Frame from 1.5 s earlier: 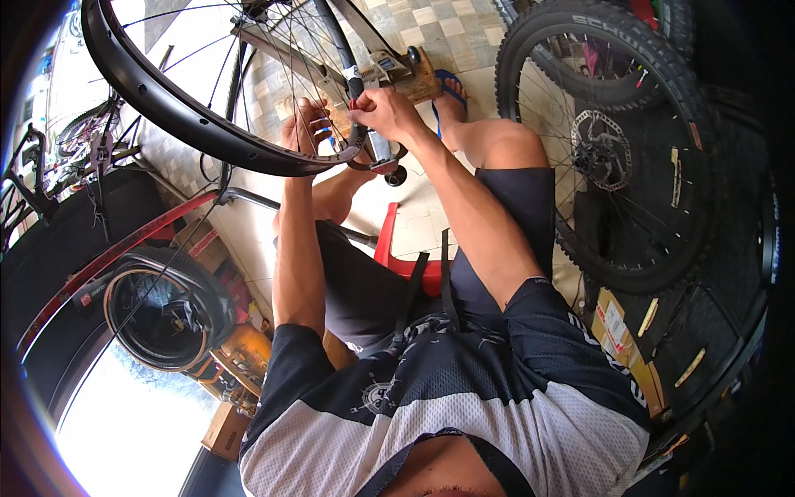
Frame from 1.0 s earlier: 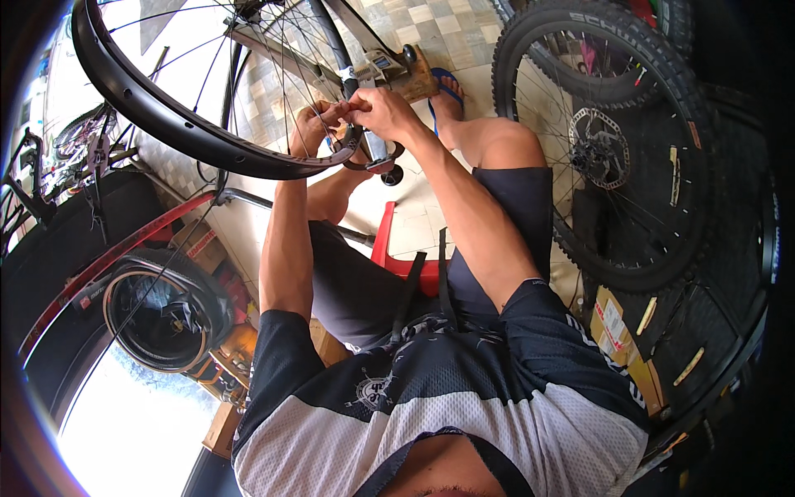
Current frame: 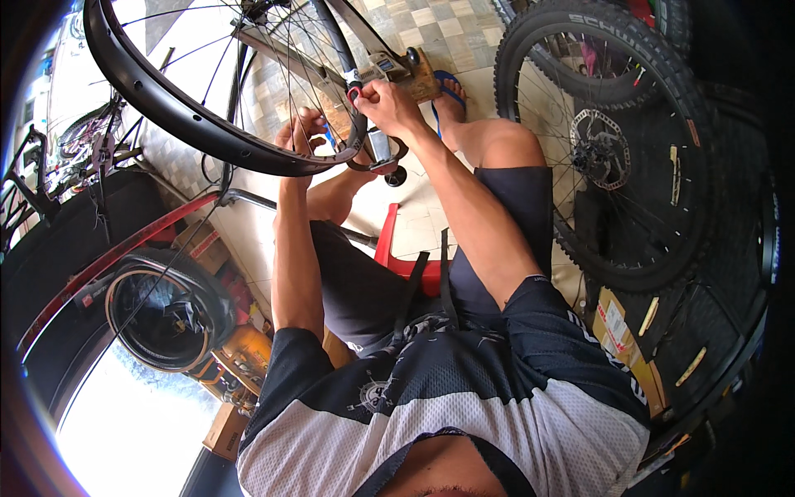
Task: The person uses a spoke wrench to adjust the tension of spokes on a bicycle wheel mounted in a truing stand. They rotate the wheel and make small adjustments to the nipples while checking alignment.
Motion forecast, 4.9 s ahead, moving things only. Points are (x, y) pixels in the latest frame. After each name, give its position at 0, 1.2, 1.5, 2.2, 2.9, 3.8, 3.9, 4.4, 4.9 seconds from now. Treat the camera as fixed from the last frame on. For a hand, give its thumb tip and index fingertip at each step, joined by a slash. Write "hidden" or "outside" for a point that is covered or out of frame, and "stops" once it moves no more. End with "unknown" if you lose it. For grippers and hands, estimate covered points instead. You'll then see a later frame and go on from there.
small red spoke wrench: (354, 93) (349, 111) (349, 110) (352, 109) (355, 103) (344, 113) (345, 113) (358, 99) (348, 106)
left hand: (307, 111)/(319, 114) (332, 103)/(333, 107) (334, 101)/(336, 108) (346, 104)/(339, 119) (333, 104)/(334, 107) (337, 109)/(329, 127) (336, 107)/(330, 127) (324, 107)/(325, 109) (343, 105)/(346, 111)
right hand: (356, 100)/(364, 100) (350, 118)/(362, 116) (347, 122)/(356, 117) (354, 120)/(357, 113) (356, 111)/(364, 107) (352, 120)/(346, 113) (351, 119)/(344, 113) (359, 104)/(368, 105) (352, 113)/(358, 107)

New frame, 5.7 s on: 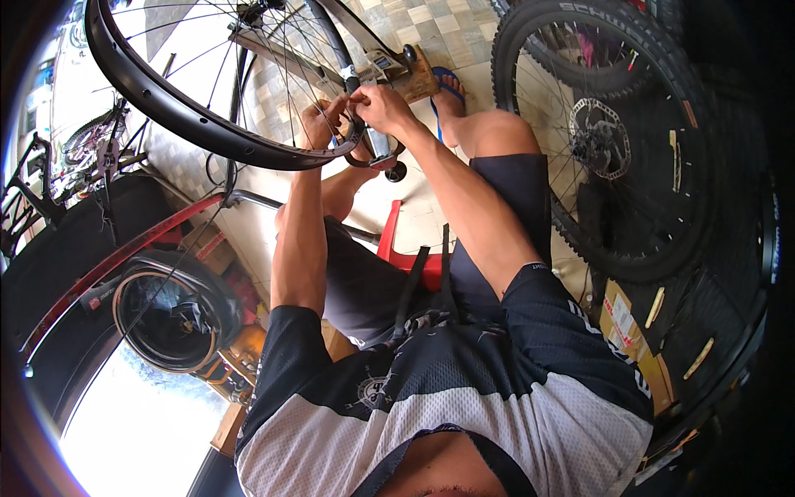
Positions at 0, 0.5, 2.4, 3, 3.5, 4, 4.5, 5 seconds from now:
black bicycle wheel without tire: (229, 61) (235, 43) (246, 42) (247, 35) (245, 37) (237, 40) (229, 58) (228, 62)
small red spoke wrench: (350, 99) (359, 68) (388, 83) (390, 77) (390, 78) (355, 84) (343, 105) (343, 106)
left hand: (342, 97)/(339, 112) (319, 112)/(316, 109) (270, 114)/(291, 119) (224, 90)/(254, 94) (292, 112)/(303, 121) (280, 105)/(294, 117) (331, 103)/(331, 103) (335, 107)/(330, 123)
right hand: (353, 104)/(355, 99) (370, 71)/(377, 66) (399, 89)/(403, 81) (401, 80)/(402, 74) (400, 83)/(405, 76) (358, 90)/(366, 89) (342, 111)/(352, 109) (342, 113)/(344, 107)

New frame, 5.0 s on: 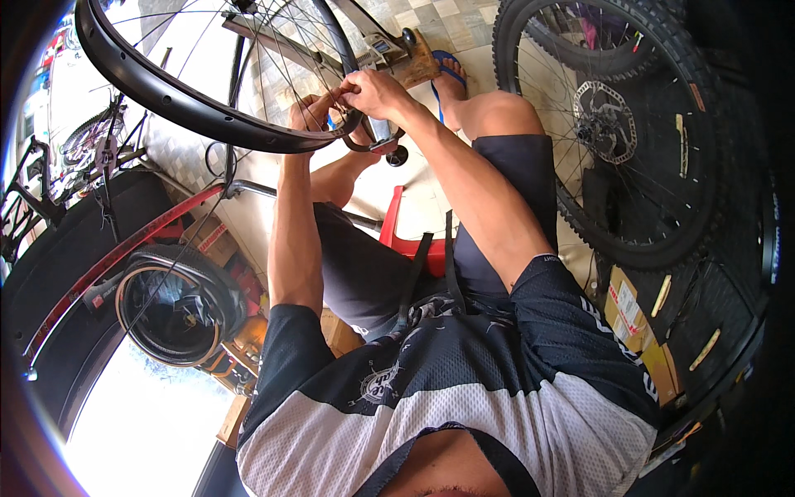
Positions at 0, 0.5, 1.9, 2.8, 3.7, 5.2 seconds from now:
black bicycle wheel without tire: (222, 50) (223, 48) (221, 43) (233, 14) (243, 16) (232, 17)
small red spoke wrench: (342, 91) (342, 78) (352, 84) (361, 53) (362, 61) (365, 59)
left hand: (334, 91)/(329, 107) (324, 79)/(323, 88) (339, 81)/(337, 93) (320, 89)/(324, 87) (246, 84)/(260, 77) (306, 93)/(314, 91)
right hand: (341, 97)/(342, 91) (344, 83)/(354, 81) (351, 88)/(354, 83) (371, 60)/(377, 53) (367, 68)/(375, 64) (369, 69)/(378, 68)

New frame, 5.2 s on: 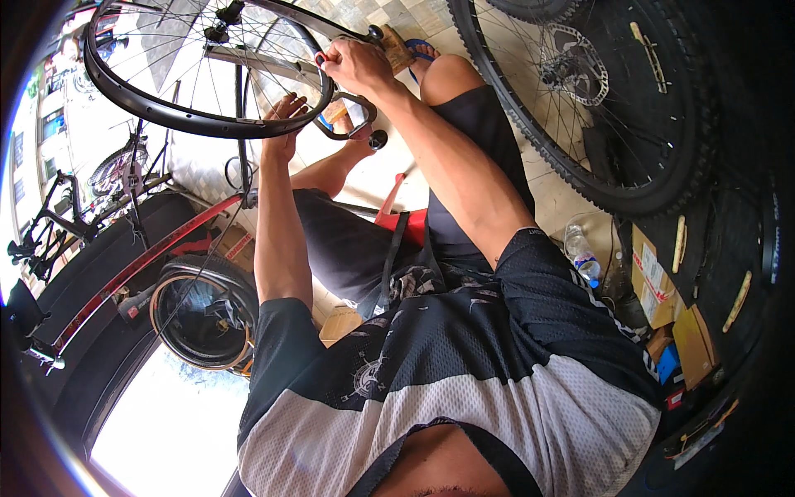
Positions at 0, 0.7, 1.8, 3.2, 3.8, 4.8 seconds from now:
black bicycle wheel without tire: (211, 48) (210, 49) (211, 76) stops
small red spoke wrench: (319, 58) (319, 62) (313, 91) (322, 73) (321, 84) (325, 84)
left hand: (284, 98)/(294, 96) (236, 106)/(243, 102) (298, 95)/(303, 97) (296, 86)/(307, 88) (316, 84)/(322, 90) (318, 80)/(312, 98)
right hand: (324, 65)/(334, 63) (324, 67)/(331, 66) (313, 96)/(324, 92) (321, 79)/(332, 76) (320, 91)/(328, 86) (322, 89)/(326, 85)

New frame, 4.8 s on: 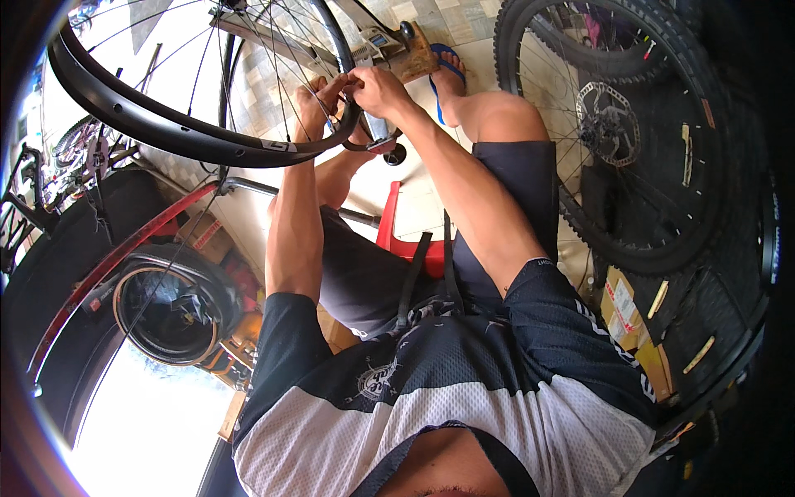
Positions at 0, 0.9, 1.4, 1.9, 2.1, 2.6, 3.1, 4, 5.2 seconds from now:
black bicycle wheel without tire: (209, 53) (225, 14) (220, 13) (218, 17) (215, 19) (212, 26) (215, 24) (223, 11) (217, 16)
small red spoke wrench: (348, 82) (356, 55) (358, 56) (338, 85) (336, 87) (331, 90) (335, 87) (328, 86) (325, 90)
left hand: (342, 76)/(330, 96) (308, 95)/(310, 93) (319, 89)/(317, 83) (321, 91)/(320, 85) (317, 90)/(321, 85) (315, 89)/(322, 90) (326, 85)/(310, 101) (309, 88)/(310, 88) (309, 83)/(311, 94)
right hand: (345, 88)/(348, 82) (363, 63)/(369, 60) (366, 65)/(371, 60) (338, 92)/(350, 88) (333, 96)/(344, 90) (328, 106)/(334, 92) (335, 100)/(337, 91) (335, 98)/(333, 87) (327, 99)/(327, 93)

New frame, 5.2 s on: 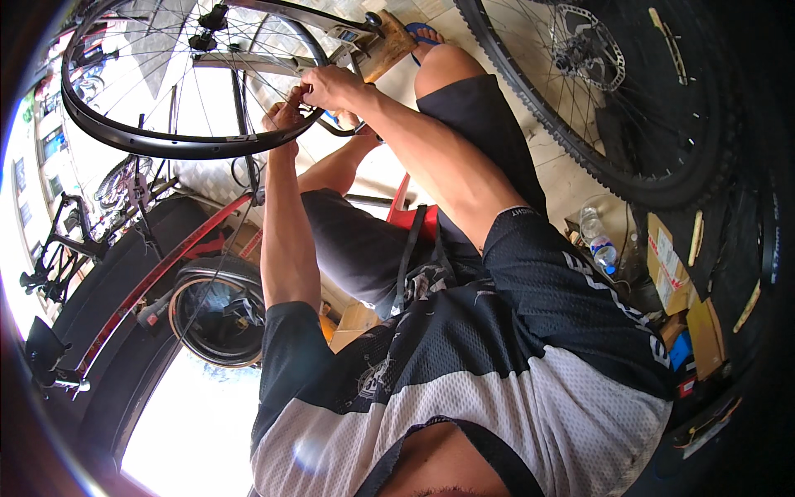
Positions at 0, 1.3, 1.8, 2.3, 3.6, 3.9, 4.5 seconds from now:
small red spoke wrench: (303, 91) (302, 52) (305, 52) stops
left hand: (289, 89)/(296, 98) (265, 100)/(277, 98) (202, 110)/(221, 97) (154, 129)/(172, 110) (262, 107)/(267, 103) (269, 98)/(275, 91) (268, 99)/(269, 97)
right hand: (305, 98)/(307, 94) (305, 55)/(316, 53) (312, 54)/(317, 51) (311, 56)/(319, 51) (309, 63)/(320, 61) stops

